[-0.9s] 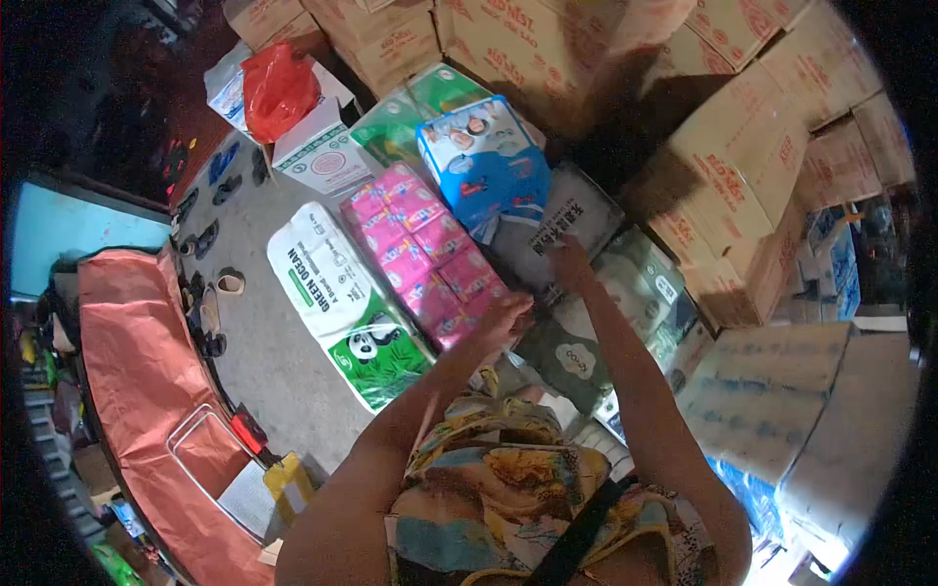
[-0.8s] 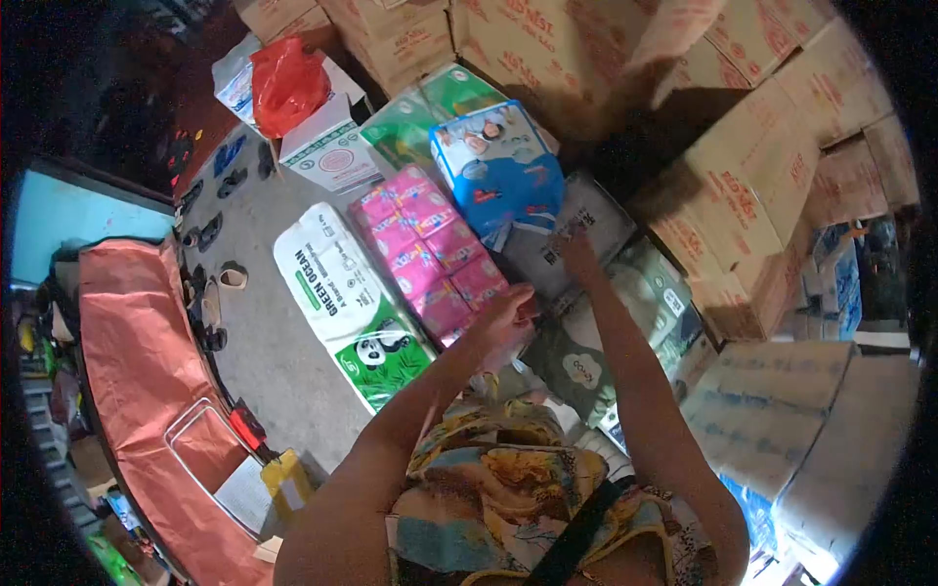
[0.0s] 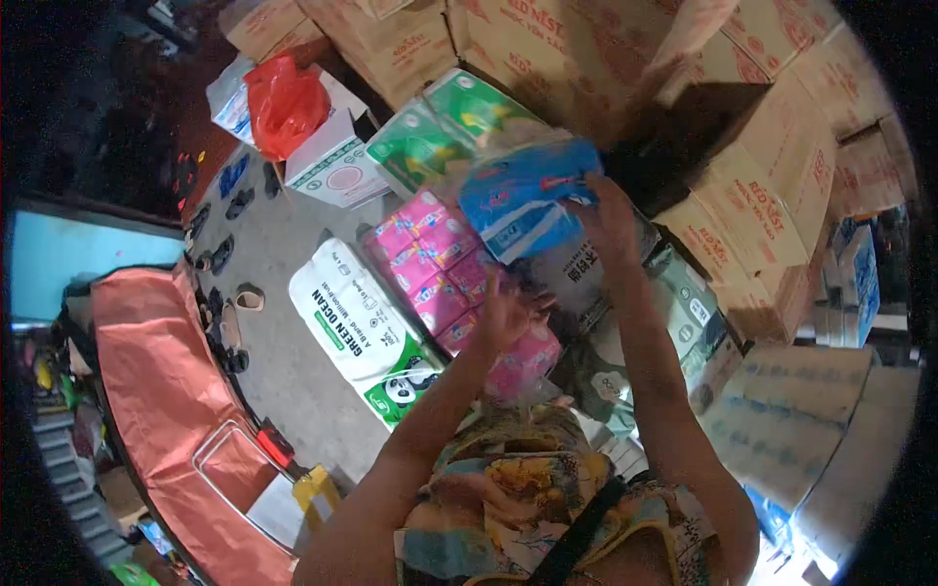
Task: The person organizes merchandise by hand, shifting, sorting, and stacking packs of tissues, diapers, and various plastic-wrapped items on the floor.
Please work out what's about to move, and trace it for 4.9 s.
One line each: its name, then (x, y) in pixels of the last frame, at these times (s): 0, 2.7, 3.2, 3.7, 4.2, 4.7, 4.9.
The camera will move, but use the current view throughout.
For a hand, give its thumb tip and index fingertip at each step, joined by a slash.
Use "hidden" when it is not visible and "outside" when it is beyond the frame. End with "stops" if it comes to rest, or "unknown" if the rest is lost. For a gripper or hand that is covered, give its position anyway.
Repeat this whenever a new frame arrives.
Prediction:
blue diaper pack: (531, 193) (625, 288) stops
white and green panda tissue pack: (363, 331) (363, 331) (363, 331) (363, 331) (363, 331) (386, 339) (391, 339)

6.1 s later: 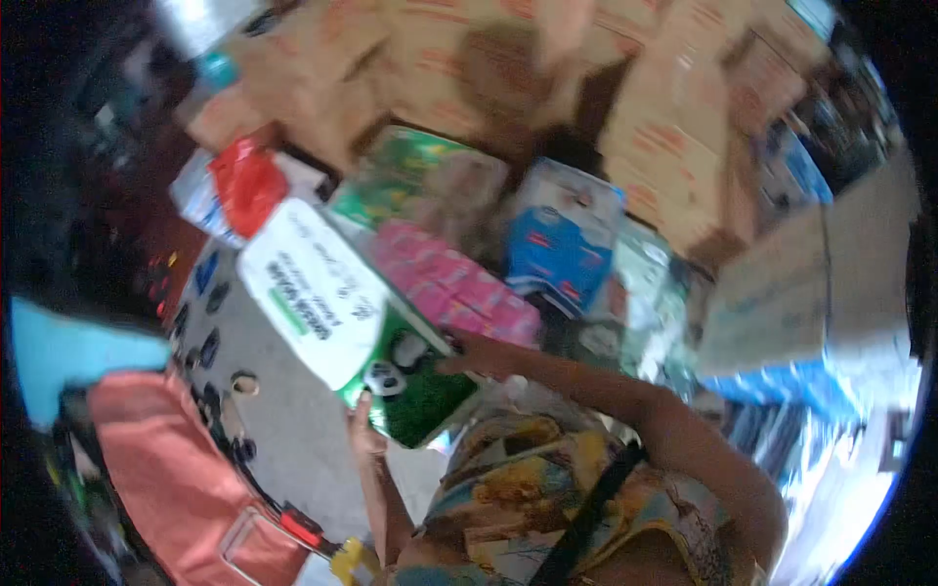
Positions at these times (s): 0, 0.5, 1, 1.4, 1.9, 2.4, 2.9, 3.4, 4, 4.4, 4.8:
blue diaper pack: (564, 237) (564, 237) (564, 237) (564, 237) (564, 237) (564, 237) (552, 221) (534, 213) (526, 216) stops
white and green panda tissue pack: (352, 319) (569, 267) (692, 332) (693, 318) (690, 316) (682, 314) stops
gray-green diaper pack: (623, 300) (623, 300) (623, 300) (623, 300) (623, 300) (615, 300) (621, 303) (621, 303) (611, 295) (613, 294) (603, 284)
left hand: (366, 398)/(364, 384) (528, 361)/(532, 337) (667, 362)/(666, 360) (658, 359)/(660, 335) (647, 382)/(654, 369) (605, 346)/(602, 347) (579, 292)/(568, 277) (529, 261)/(541, 265) (563, 351)/(555, 348) (553, 352)/(560, 362) (536, 338)/(541, 345)
right hand: (440, 373)/(437, 335) (608, 384)/(603, 342) (692, 402)/(692, 387) (688, 381)/(706, 363) (646, 379)/(654, 353) (639, 362)/(644, 345) (595, 248)/(599, 241) (572, 226)/(566, 227) (620, 286)/(638, 283) (635, 303)/(641, 303) (614, 295)/(630, 292)

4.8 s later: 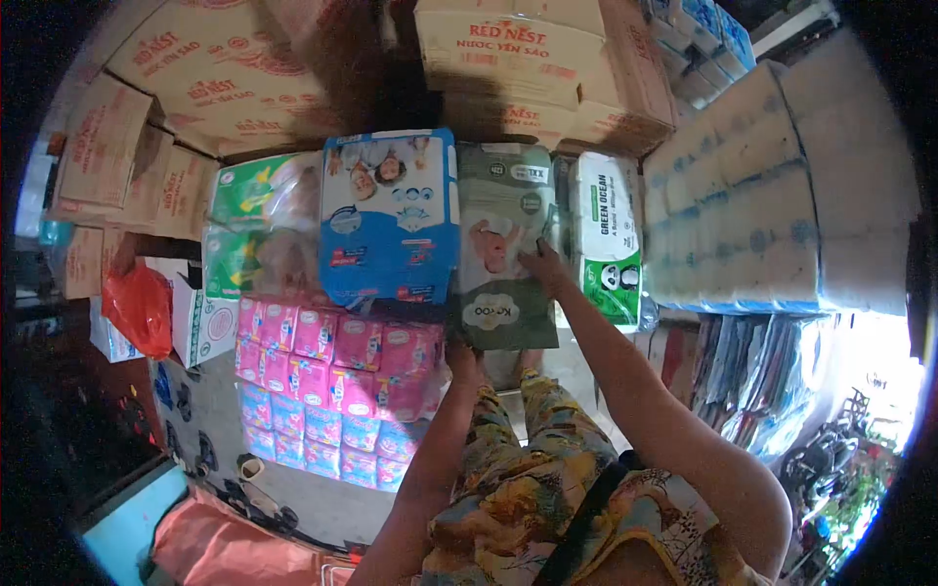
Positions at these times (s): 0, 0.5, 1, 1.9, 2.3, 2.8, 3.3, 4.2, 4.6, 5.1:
pink sanitary pad bundle: (339, 357) (339, 357) (339, 357) (339, 357) (334, 353) (334, 352) (351, 370) (571, 290) (615, 256) (596, 246)
left hand: (458, 329)/(467, 333) (468, 358)/(480, 362) (467, 370)/(475, 377) (467, 396)/(475, 393) (361, 434)/(365, 425) (368, 411)/(379, 403) (308, 407)/(310, 398) (549, 285)/(540, 262) (602, 237)/(599, 225) (577, 311)/(558, 288)
right hand: (520, 253)/(536, 238) (570, 325)/(579, 339) (572, 340)/(574, 341) (489, 346)/(495, 335) (388, 334)/(387, 315) (375, 363)/(385, 342) (414, 387)/(402, 369) (612, 368)/(604, 343) (643, 330)/(640, 311) (633, 318)/(612, 330)

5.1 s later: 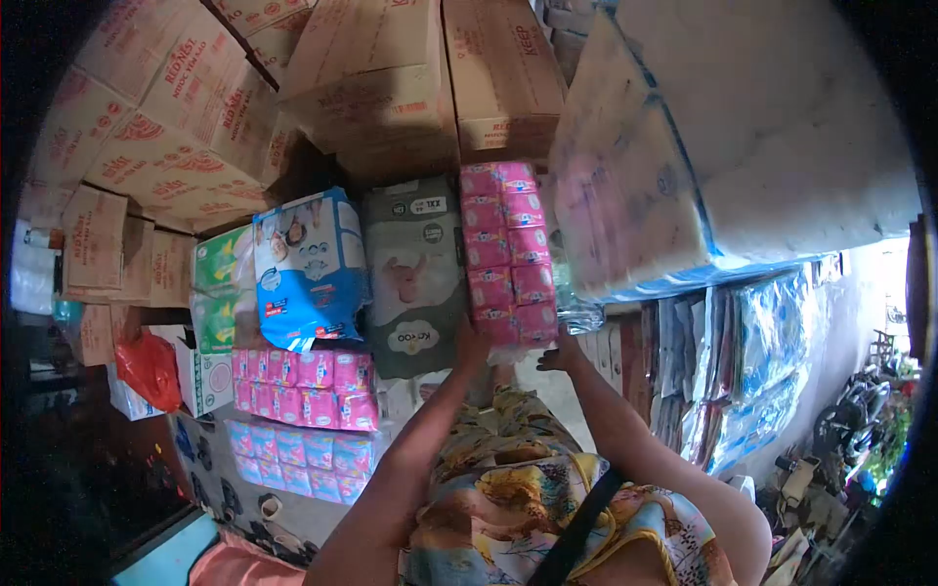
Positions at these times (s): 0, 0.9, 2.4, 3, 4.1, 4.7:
pink sanitary pad bundle: (303, 388) (303, 388) (298, 383) (291, 403) (501, 264) (508, 246)
left hand: (490, 325)/(470, 306) (486, 337)/(473, 322) (311, 417)/(324, 422) (253, 426)/(261, 411) (461, 253)/(466, 242) (509, 314)/(473, 285)
right hand: (563, 321)/(549, 336) (571, 310)/(564, 316) (362, 386)/(360, 375) (349, 422)/(320, 415) (529, 366)/(524, 363) (532, 340)/(536, 320)

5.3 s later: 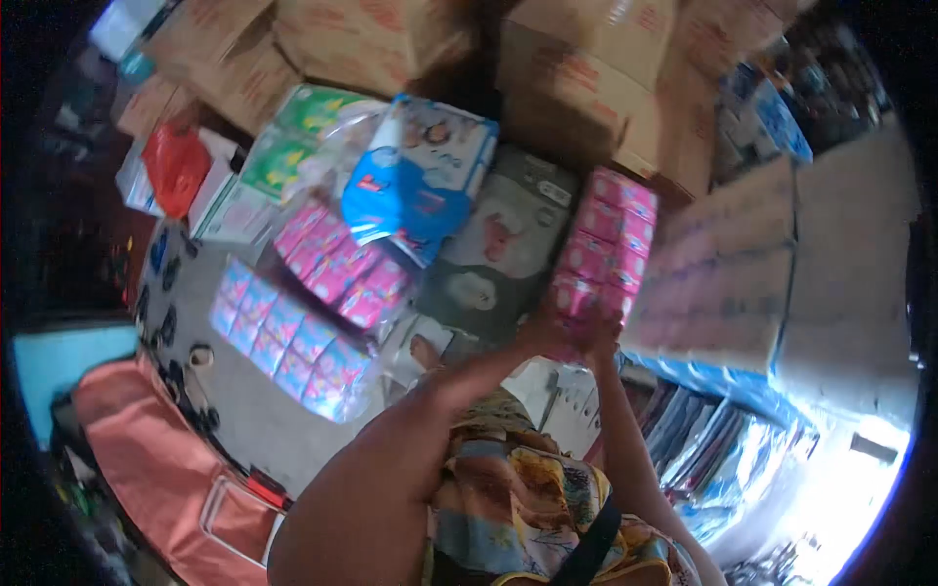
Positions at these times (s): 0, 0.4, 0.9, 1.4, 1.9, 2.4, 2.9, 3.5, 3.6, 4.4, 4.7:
blue and pink sanitary pad bundle: (289, 338) (289, 338) (289, 338) (286, 332) (274, 335) (263, 325) (476, 241) (604, 274) stops
left hand: (570, 336)/(568, 312) (506, 339)/(508, 323) (267, 347)/(247, 350) (291, 376)/(288, 367) (266, 374)/(277, 363) (220, 362)/(232, 348) (402, 261)/(407, 249) (568, 319)/(567, 291) (564, 321)/(561, 287) (546, 325)/(540, 297) (426, 346)/(423, 331)
right hand: (574, 324)/(602, 300) (567, 315)/(574, 309) (352, 360)/(358, 337) (316, 361)/(327, 336) (313, 370)/(318, 343) (286, 356)/(280, 318) (532, 371)/(544, 331) (615, 359)/(637, 338) (612, 358)/(632, 337) (571, 326)/(600, 293) (467, 328)/(478, 291)

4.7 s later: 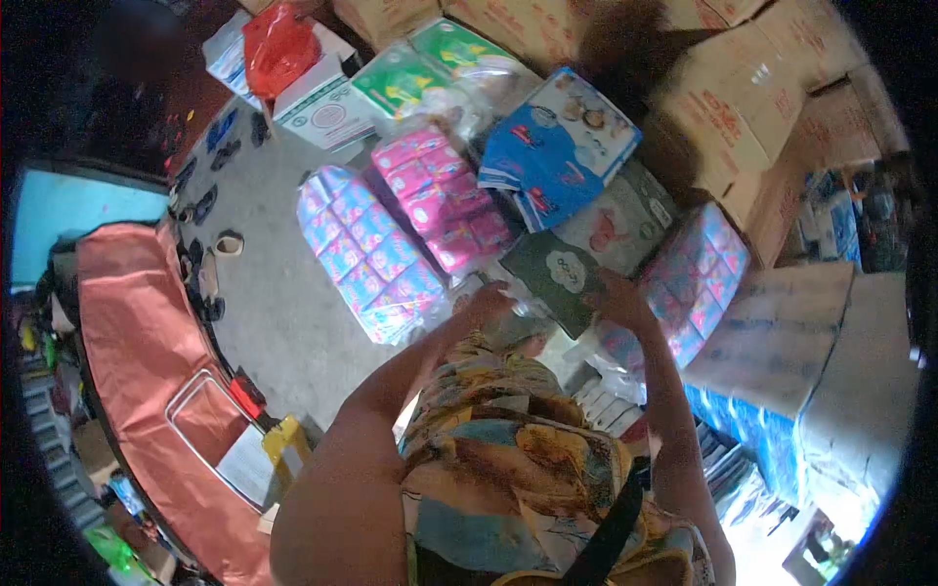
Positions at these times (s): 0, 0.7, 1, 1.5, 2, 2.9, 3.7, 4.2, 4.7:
blue and pink sanitary pad bundle: (368, 253) (350, 243) (353, 244) (342, 239) (345, 232) (734, 305) (723, 299) (710, 302) (695, 299)
left hand: (516, 304)/(514, 291) (346, 286)/(361, 285) (341, 283)/(354, 277) (318, 268)/(337, 261) (296, 263)/(318, 251) (686, 294)/(680, 282) (682, 291)/(672, 274) (682, 295)/(673, 278) (524, 317)/(523, 310)
right hand: (583, 299)/(597, 271) (392, 268)/(408, 243) (397, 260)/(409, 246) (392, 248)/(397, 250) (380, 224)/(388, 221) (718, 374)/(722, 362) (715, 299)/(744, 289) (716, 294)/(741, 286) (715, 290)/(739, 282)

